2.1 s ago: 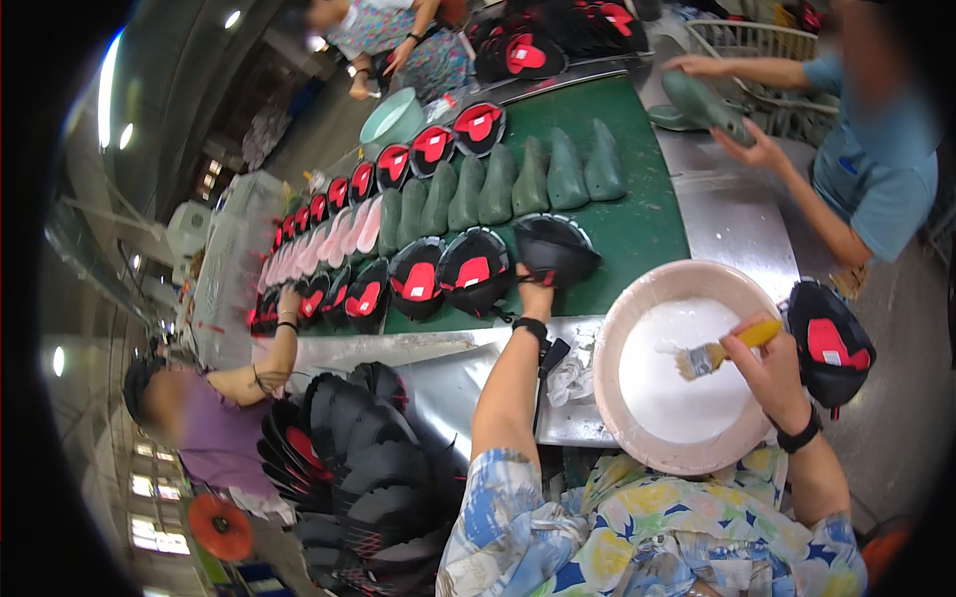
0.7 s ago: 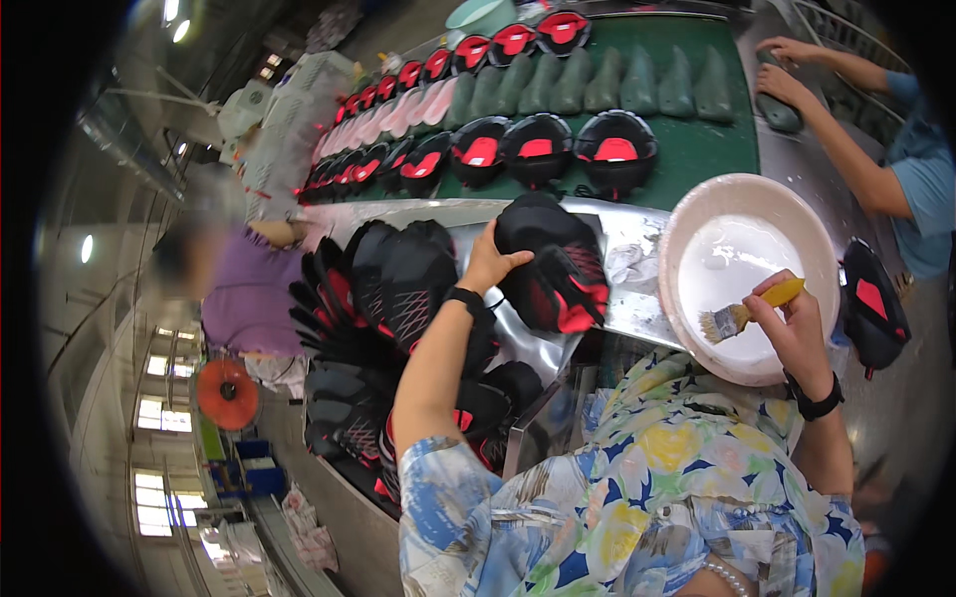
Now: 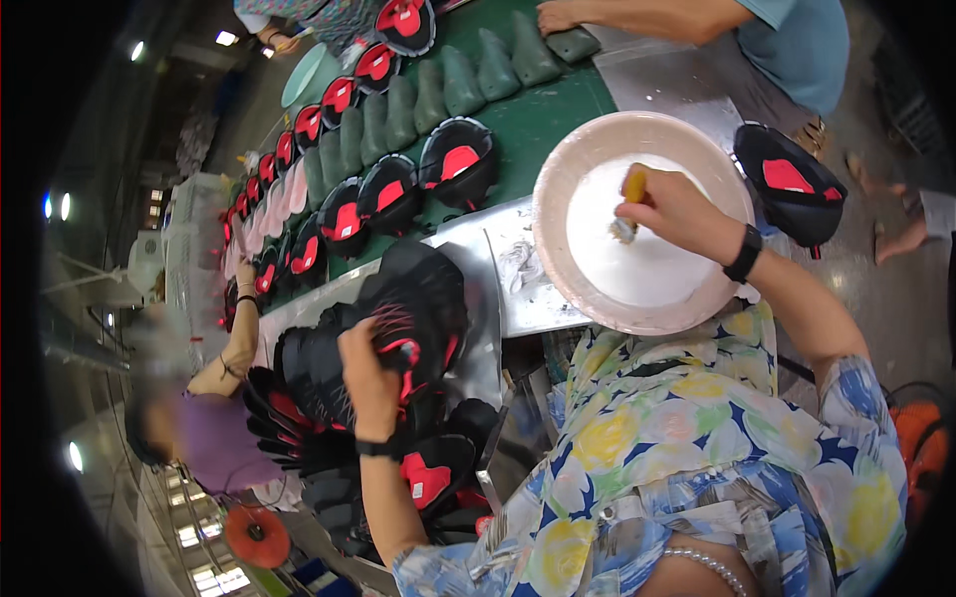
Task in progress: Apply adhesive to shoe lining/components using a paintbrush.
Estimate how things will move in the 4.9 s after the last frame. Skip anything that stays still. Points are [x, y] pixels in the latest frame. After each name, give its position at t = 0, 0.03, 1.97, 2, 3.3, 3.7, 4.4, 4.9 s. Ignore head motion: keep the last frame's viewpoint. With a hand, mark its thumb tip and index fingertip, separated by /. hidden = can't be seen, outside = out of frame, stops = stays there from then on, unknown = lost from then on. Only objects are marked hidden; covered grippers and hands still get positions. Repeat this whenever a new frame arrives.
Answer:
yellow-handled paintbrush: [630, 201] [623, 203] [638, 197] [644, 198] [652, 178] [683, 191] [659, 213] [666, 217]
black and red shoe upper: [411, 321] [401, 328] [551, 168] [548, 168] [610, 264] [451, 171] [514, 144] [487, 148]
left hand: [392, 353]/[377, 320] [385, 360]/[367, 325] [482, 203]/[427, 169] [477, 201]/[422, 169] [535, 232]/[532, 212] [424, 195]/[430, 182] [491, 190]/[473, 182] [448, 304]/[449, 254]
right hand: [625, 213]/[637, 203] [616, 218]/[627, 206] [629, 186]/[633, 190] [633, 185]/[635, 192] [640, 192]/[655, 174] [679, 196]/[688, 187] [655, 215]/[663, 205] [661, 216]/[672, 210]

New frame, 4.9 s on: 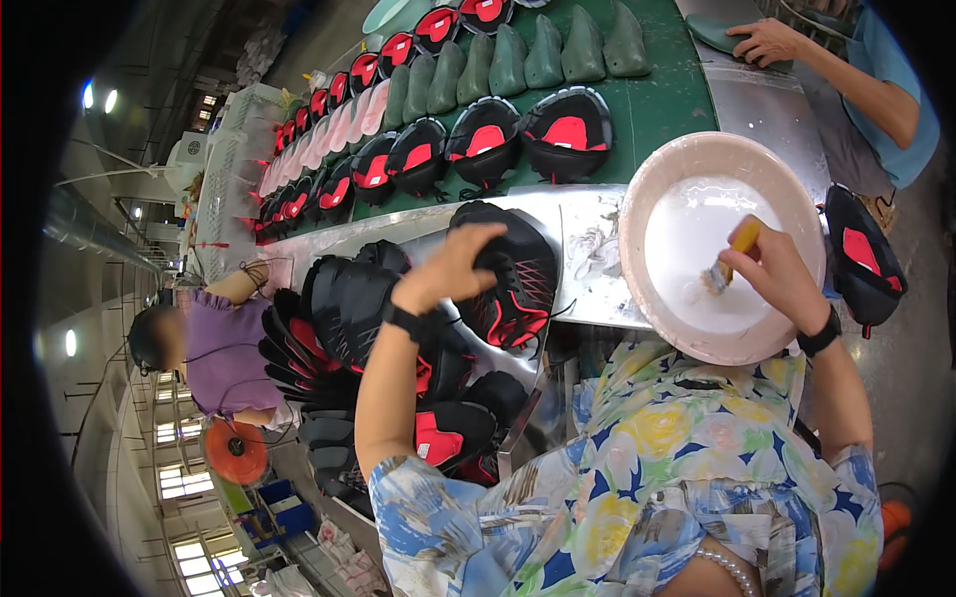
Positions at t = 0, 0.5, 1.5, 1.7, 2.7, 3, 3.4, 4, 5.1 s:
yellow-handled paintbrush: [730, 255] [720, 255] [700, 250] [678, 262] [771, 196] [735, 225] [759, 229] [731, 257] [784, 236]
black and red shoe upper: [508, 276] [447, 279] [341, 266] [321, 238] [657, 213] [649, 191] [641, 223] [684, 319] [578, 133]
left hand: [488, 278]/[502, 227] [403, 279]/[408, 248] [307, 293]/[289, 246] [308, 256]/[289, 218] [580, 181]/[584, 137] [614, 192]/[617, 154] [584, 182]/[589, 150] [640, 240]/[649, 216] [547, 153]/[550, 143]
right hand: [726, 253]/[738, 249] [712, 269]/[720, 255] [690, 263]/[697, 245] [676, 283]/[680, 262] [762, 190]/[774, 198] [731, 212]/[737, 221] [753, 234]/[759, 222] [722, 267]/[728, 250] [786, 239]/[790, 234]

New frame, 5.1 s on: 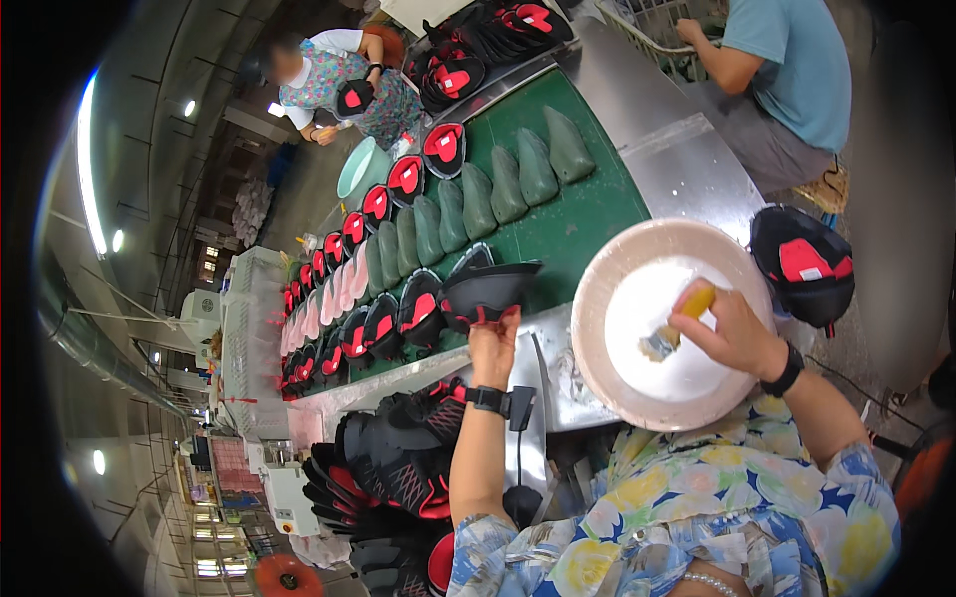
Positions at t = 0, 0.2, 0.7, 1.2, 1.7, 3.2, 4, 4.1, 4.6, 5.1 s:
yellow-handled paintbrush: [677, 321] [679, 327] [695, 300] [674, 335] [656, 311] [666, 313] [645, 427] [653, 393] [682, 307] [703, 312]
black and red shoe upper: [490, 291] [514, 247] [529, 257] stops
black and red shoe upper: [438, 406] [438, 406] [438, 406] [448, 429] [534, 390] [563, 316] [647, 435] [645, 411] [635, 382] [628, 378]
left hand: [484, 305]/[486, 294] [512, 276]/[508, 265] [454, 347]/[435, 325] [441, 406]/[433, 401] [551, 404]/[527, 377] [558, 341]/[550, 319] [597, 383]/[585, 363] [601, 374]/[587, 354] [585, 371]/[570, 352] [570, 386]/[554, 366]
right hand: [677, 324]/[684, 314] [678, 329]/[685, 319] [701, 276]/[699, 282] [670, 345]/[672, 327] [651, 325]/[659, 311] [656, 312]/[666, 307] [655, 426]/[642, 422] [662, 398]/[654, 397] [680, 326]/[684, 307] [705, 331]/[709, 312]

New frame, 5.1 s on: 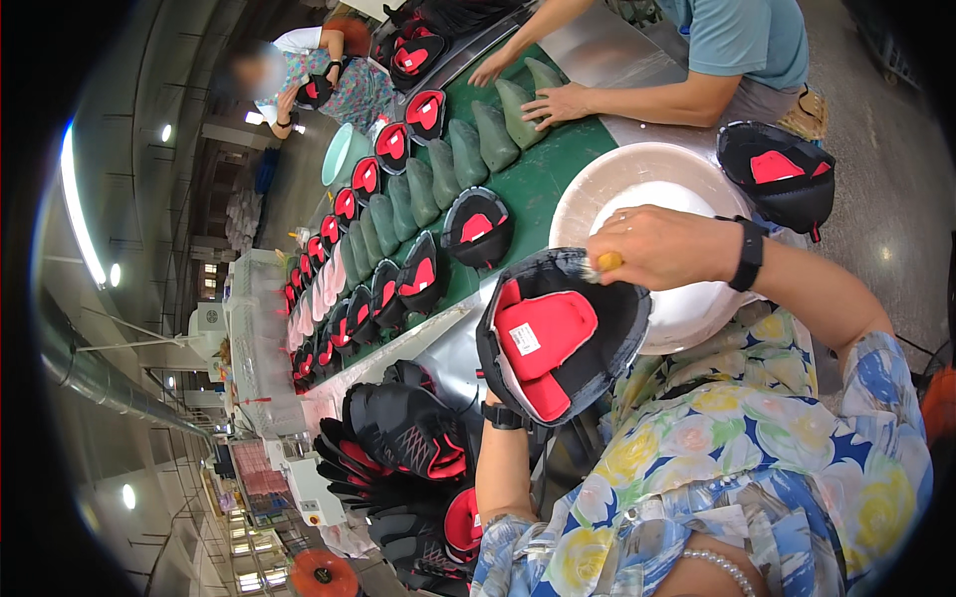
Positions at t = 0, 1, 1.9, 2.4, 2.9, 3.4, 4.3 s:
yellow-handled paintbrush: [602, 266] [670, 231] [682, 245] [661, 272] [672, 233] [656, 256] [679, 241]
black and red shoe upper: [562, 334] [522, 190] [527, 198] stops
black and red shoe upper: hidden [394, 420] [405, 418] [432, 377] [505, 349] [519, 338] [549, 334]
left hand: [527, 347]/[511, 329] [496, 219]/[497, 210] [446, 406]/[397, 386] [435, 392]/[398, 357] [542, 373]/[538, 329] [557, 343]/[547, 311] [523, 240]/[509, 239]
right hand: [606, 285]/[608, 265] [668, 236]/[671, 227] [682, 246]/[680, 238] [658, 283]/[661, 269] [668, 245]/[672, 234] [669, 279]/[661, 263] [685, 264]/[684, 247]

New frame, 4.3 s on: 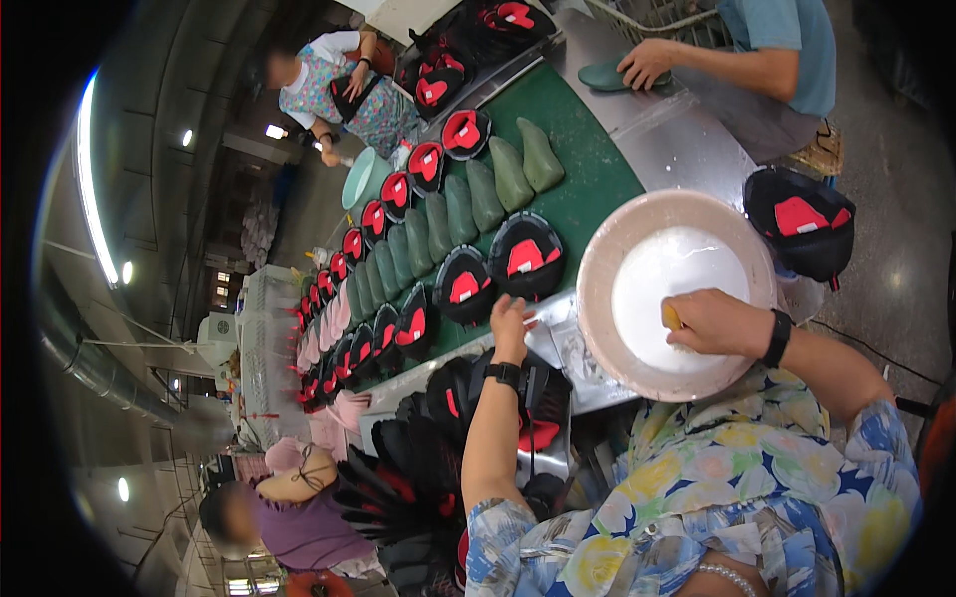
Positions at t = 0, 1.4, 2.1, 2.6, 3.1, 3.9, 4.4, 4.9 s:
yellow-handled paintbrush: [671, 316] [665, 312] [681, 222] [674, 274] [684, 262] [636, 275] [652, 275] [677, 257]
black and red shoe upper: [533, 406] [475, 378] [585, 300] [586, 284] [620, 345] [652, 361] [623, 359] [616, 358]
left hand: [521, 298]/[508, 294] [466, 371]/[448, 342] [525, 297]/[509, 264] [540, 310]/[501, 284] [575, 317]/[568, 290] [624, 340]/[617, 307] [583, 340]/[579, 309] [567, 341]/[552, 309]
right hand: [674, 341]/[675, 322] [676, 327]/[669, 314] [672, 235]/[683, 217] [661, 271]/[670, 273] [682, 275]/[684, 254] [633, 293]/[638, 272] [651, 296]/[656, 274] [671, 279]/[678, 260]

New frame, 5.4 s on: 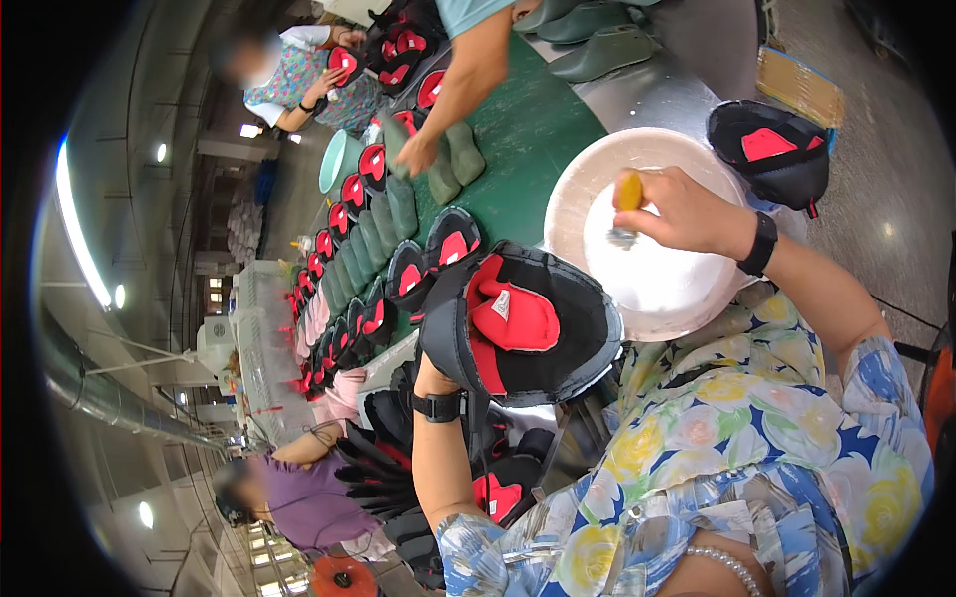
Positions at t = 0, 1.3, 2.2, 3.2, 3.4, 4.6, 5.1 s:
yellow-handled paintbrush: [627, 209] [662, 216] [670, 221] [680, 236] [665, 253] [618, 169] [638, 182]
black and red shoe upper: [520, 324] [480, 262] [482, 222] [482, 222] [482, 222] hidden hidden
black and red shoe upper: [440, 359] [440, 359] [451, 355] [496, 354] [498, 358] [567, 274] [569, 218]
left hand: [472, 306]/[477, 264] [462, 285]/[454, 276] [470, 342]/[432, 334] [508, 402]/[479, 388] [550, 361]/[520, 322] [471, 278]/[431, 259] [525, 247]/[480, 222]
right hand: [622, 224]/[626, 209] [659, 219]/[664, 211] [669, 215]/[671, 212] [677, 234]/[680, 229] [661, 255]/[665, 247] [620, 180]/[621, 165] [627, 181]/[644, 178]

